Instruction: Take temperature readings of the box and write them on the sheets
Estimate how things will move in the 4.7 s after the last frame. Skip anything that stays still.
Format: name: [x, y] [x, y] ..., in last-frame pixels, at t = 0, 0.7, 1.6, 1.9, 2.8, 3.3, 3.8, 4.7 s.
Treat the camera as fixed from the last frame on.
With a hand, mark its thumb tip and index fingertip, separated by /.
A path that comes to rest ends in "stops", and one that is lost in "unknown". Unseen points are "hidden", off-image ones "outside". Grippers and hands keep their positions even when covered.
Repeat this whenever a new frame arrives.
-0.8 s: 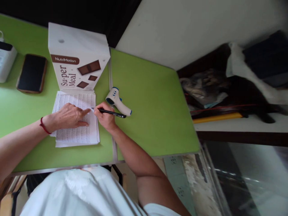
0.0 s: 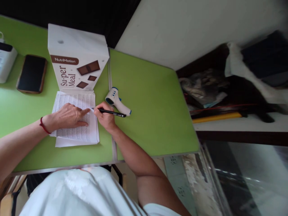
black pen: [109, 112] [110, 112] [111, 111] [112, 111] [115, 111] [83, 123] [79, 124] [79, 122]
white Super Meal box: [79, 62] [79, 62] [79, 62] [79, 62] [79, 62] [77, 57] [76, 52] [84, 71]
right hand: [95, 108]/[97, 111] [96, 107]/[98, 111] [97, 107]/[99, 111] [98, 107]/[99, 111] [100, 106]/[101, 108] [98, 116]/[94, 117] [89, 124]/[88, 122] [113, 106]/[117, 102]

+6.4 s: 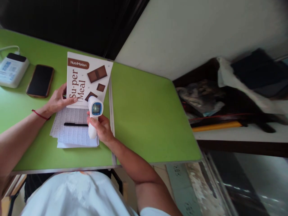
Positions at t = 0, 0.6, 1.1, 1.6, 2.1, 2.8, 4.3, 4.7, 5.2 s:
black pen: [81, 124] [81, 124] [81, 124] [81, 124] [81, 124] [83, 121] [110, 117] stops
white Super Meal box: [88, 80] [88, 80] [88, 81] [88, 82] [82, 70] stops
white and blue infrared thermometer: [94, 114] [94, 114] [94, 114] [119, 102] [115, 106] [118, 108] stops
left hand: [79, 101]/[76, 88] [79, 101]/[76, 88] [78, 101]/[76, 88] [78, 102]/[75, 86] [76, 94]/[70, 77] [69, 86]/[58, 80] [87, 127]/[90, 115] stops
right hand: [89, 119]/[89, 120] [88, 120]/[89, 121] [87, 120]/[88, 120] [112, 108]/[112, 107] [113, 112]/[116, 105] [93, 123]/[94, 125] [96, 112]/[98, 117] stops

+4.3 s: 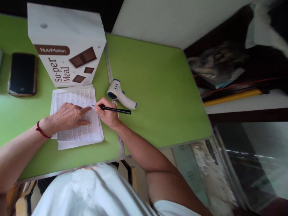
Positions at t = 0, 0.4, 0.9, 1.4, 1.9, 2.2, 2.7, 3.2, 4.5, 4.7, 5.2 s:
black pen: [112, 109] [113, 108] [113, 109] [115, 109] [114, 109] [116, 109] [116, 108] [115, 109] [78, 123] stops
white Super Meal box: [68, 50] [68, 50] [68, 50] [68, 50] [68, 50] [68, 50] [68, 50] [68, 50] [71, 51] [56, 33] [79, 63]
left hand: [87, 122]/[89, 108] [87, 122]/[88, 109] [87, 122]/[89, 108] [87, 122]/[88, 108] [88, 122]/[89, 107] [87, 122]/[89, 108] [87, 122]/[89, 108] [87, 122]/[89, 108] [69, 85]/[48, 61] [58, 75]/[48, 63] [72, 88]/[63, 78]
right hand: [95, 105]/[98, 110] [97, 105]/[99, 110] [96, 105]/[99, 110] [98, 105]/[101, 109] [97, 105]/[100, 110] [99, 105]/[101, 109] [99, 105]/[102, 110] [98, 104]/[100, 110] [92, 118]/[89, 120] [92, 119]/[88, 119] [97, 114]/[98, 114]

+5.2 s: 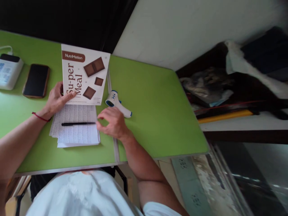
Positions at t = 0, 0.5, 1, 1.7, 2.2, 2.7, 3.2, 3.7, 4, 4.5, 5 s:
white Super Meal box: [85, 74] [83, 75] [83, 75] [84, 75] [84, 75] [84, 76] [84, 76] [84, 76] [84, 76] [83, 70] [73, 62]
white and blue infrared thermometer: [117, 104] [116, 95] [93, 108] [92, 109] [92, 110] [92, 110] [90, 111] [91, 111] [91, 111] [96, 109] [112, 100]
left hand: [77, 93]/[70, 85] [76, 94]/[72, 83] [76, 95]/[71, 85] [77, 96]/[73, 85] [77, 96]/[73, 85] [77, 96]/[72, 85] [77, 96]/[73, 85] [76, 97]/[72, 84] [77, 96]/[71, 86] [76, 94]/[69, 80] [69, 85]/[63, 74]
right hand: [97, 118]/[97, 118] [112, 103]/[115, 98] [90, 115]/[89, 116] [88, 116]/[88, 117] [88, 116]/[89, 117] [88, 116]/[88, 117] [86, 120]/[87, 117] [87, 119]/[88, 117] [88, 118]/[87, 116] [93, 116]/[91, 116] [111, 106]/[114, 98]

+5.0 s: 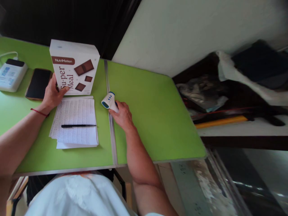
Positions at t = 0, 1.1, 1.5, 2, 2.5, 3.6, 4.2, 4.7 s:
black pen: [79, 126] [80, 127] [90, 117] [95, 124] [108, 114] [109, 116] stops
left hand: [70, 88]/[65, 78] [78, 101]/[73, 97] [82, 107]/[81, 106] [81, 109]/[81, 109] [87, 127]/[89, 115] [87, 129]/[89, 115] stops
right hand: [110, 110]/[113, 102] [91, 126]/[90, 126] [100, 115]/[99, 115] [102, 122]/[97, 121] [103, 112]/[100, 110] [96, 114]/[97, 115] stops

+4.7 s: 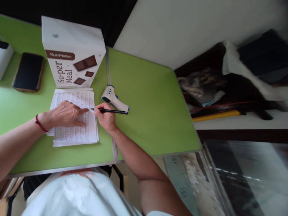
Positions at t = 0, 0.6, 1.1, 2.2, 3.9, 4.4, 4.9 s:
black pen: [110, 111] [112, 110] [111, 110] [113, 110] [76, 126] stops
white Super Meal box: [73, 56] [73, 56] [73, 56] [73, 56] [70, 46] [83, 71] [83, 73]
white and blue infrared thermometer: [113, 99] [113, 99] [113, 99] [113, 99] [113, 99] [111, 97] [104, 107]
left hand: [85, 125]/[87, 110] [84, 124]/[87, 109] [85, 125]/[87, 109] [84, 124]/[87, 109] [62, 75]/[57, 60] [71, 87]/[69, 80] [72, 91]/[68, 81]
right hand: [95, 108]/[96, 110] [97, 108]/[98, 109] [96, 108]/[97, 110] [98, 107]/[99, 109] [85, 126]/[84, 124] [109, 105]/[114, 95] [99, 114]/[96, 109]

